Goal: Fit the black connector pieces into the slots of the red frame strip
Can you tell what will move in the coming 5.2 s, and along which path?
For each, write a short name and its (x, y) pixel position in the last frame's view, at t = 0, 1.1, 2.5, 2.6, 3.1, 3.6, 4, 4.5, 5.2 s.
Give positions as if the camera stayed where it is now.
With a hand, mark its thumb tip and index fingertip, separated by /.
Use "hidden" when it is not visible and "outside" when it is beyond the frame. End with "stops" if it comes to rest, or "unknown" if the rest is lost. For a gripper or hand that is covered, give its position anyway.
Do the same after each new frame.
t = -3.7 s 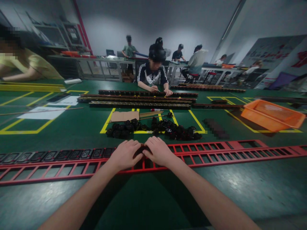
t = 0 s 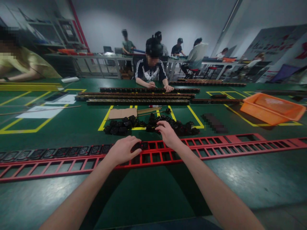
black square connector piece: (158, 128) (157, 129) (153, 141) (154, 142) (155, 144) stops
right hand: (160, 131)/(154, 131) (158, 133)/(152, 126) (152, 145)/(146, 138) (152, 146)/(146, 138) (153, 148)/(149, 142) stops

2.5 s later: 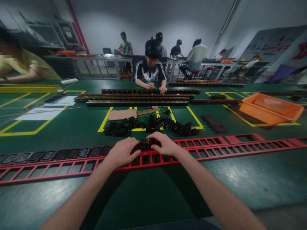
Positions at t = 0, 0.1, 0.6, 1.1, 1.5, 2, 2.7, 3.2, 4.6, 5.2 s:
black square connector piece: hidden hidden hidden hidden hidden hidden hidden hidden (152, 128) (158, 132)
left hand: (140, 150)/(140, 145) (140, 150)/(140, 145) (140, 151)/(141, 145) (140, 150)/(141, 144) (141, 151)/(141, 144) (140, 150)/(141, 143) (141, 151)/(141, 144) (145, 151)/(145, 144) (152, 150)/(151, 146) (153, 151)/(152, 144)
right hand: (152, 146)/(146, 139) (152, 148)/(146, 139) (153, 150)/(149, 144) (151, 151)/(149, 144) (152, 150)/(150, 144) (153, 150)/(151, 144) (152, 151)/(151, 144) (152, 153)/(152, 145) (155, 140)/(151, 132) (157, 136)/(156, 132)

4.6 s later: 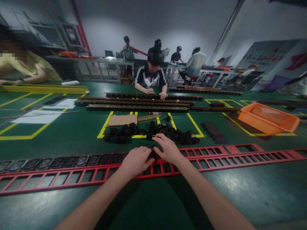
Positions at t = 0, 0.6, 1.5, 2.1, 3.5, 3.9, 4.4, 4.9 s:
black square connector piece: (153, 136) (159, 139) (160, 137) (162, 140) (163, 152) stops
right hand: (156, 148)/(152, 140) (158, 144)/(156, 140) (162, 139)/(157, 134) (162, 144)/(159, 135) (163, 159)/(156, 152) stops

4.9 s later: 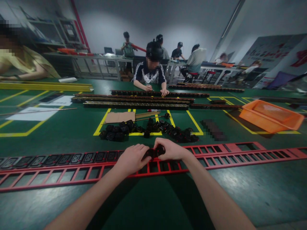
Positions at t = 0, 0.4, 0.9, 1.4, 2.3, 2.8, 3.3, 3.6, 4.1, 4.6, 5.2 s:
long red slotted frame strip: (100, 157) (100, 157) (100, 157) (100, 157) (100, 157) (100, 157) (100, 157) (100, 157) (94, 156) (94, 157) (86, 155)
black square connector piece: (160, 150) (160, 150) (160, 150) (159, 150) (157, 151) (158, 151) (160, 152) (159, 153) (157, 153) (151, 156) (129, 155)
left hand: (149, 157)/(149, 151) (150, 157)/(149, 152) (149, 157)/(149, 151) (150, 157)/(149, 152) (152, 158)/(150, 151) (154, 157)/(149, 150) (152, 157)/(147, 151) (152, 158)/(148, 152) (152, 159)/(147, 153) (147, 161)/(144, 148) (118, 161)/(115, 154)
right hand: (160, 158)/(156, 150) (159, 158)/(155, 151) (156, 160)/(154, 149) (155, 160)/(153, 149) (155, 153)/(152, 150) (155, 157)/(154, 147) (159, 158)/(161, 148) (160, 161)/(159, 150) (157, 164)/(160, 152) (145, 145)/(159, 149) (119, 151)/(129, 153)

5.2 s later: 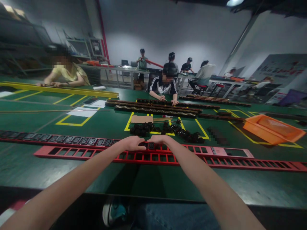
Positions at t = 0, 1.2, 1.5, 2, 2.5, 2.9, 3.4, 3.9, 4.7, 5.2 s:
black square connector piece: hidden hidden hidden hidden hidden (188, 137) (187, 140) (171, 139) (160, 142) (158, 143)
left hand: (145, 149)/(142, 145) (146, 143)/(142, 142) (157, 142)/(155, 140) (158, 144)/(156, 140) (163, 149)/(161, 147) (148, 148)/(145, 144) (148, 149)/(145, 144) (152, 149)/(145, 146) (156, 151)/(151, 147) (155, 151)/(151, 148)
right hand: (144, 143)/(151, 145) (173, 153)/(171, 146) (172, 151)/(171, 146) (172, 150)/(171, 145) (172, 150)/(171, 146) (187, 140)/(188, 133) (187, 142)/(185, 139) (174, 139)/(170, 135) (157, 144)/(158, 137) (156, 146)/(155, 141)

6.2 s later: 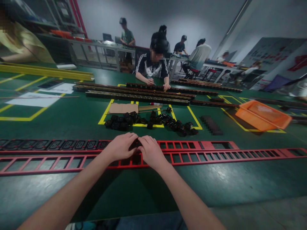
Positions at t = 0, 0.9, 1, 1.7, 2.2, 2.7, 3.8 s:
black square connector piece: hidden hidden hidden hidden hidden (187, 132) (160, 134)
right hand: (140, 147)/(136, 140) (140, 147)/(137, 141) (140, 147)/(137, 141) (139, 148)/(139, 142) (140, 145)/(138, 143) (186, 133)/(188, 127) (156, 137)/(159, 129)

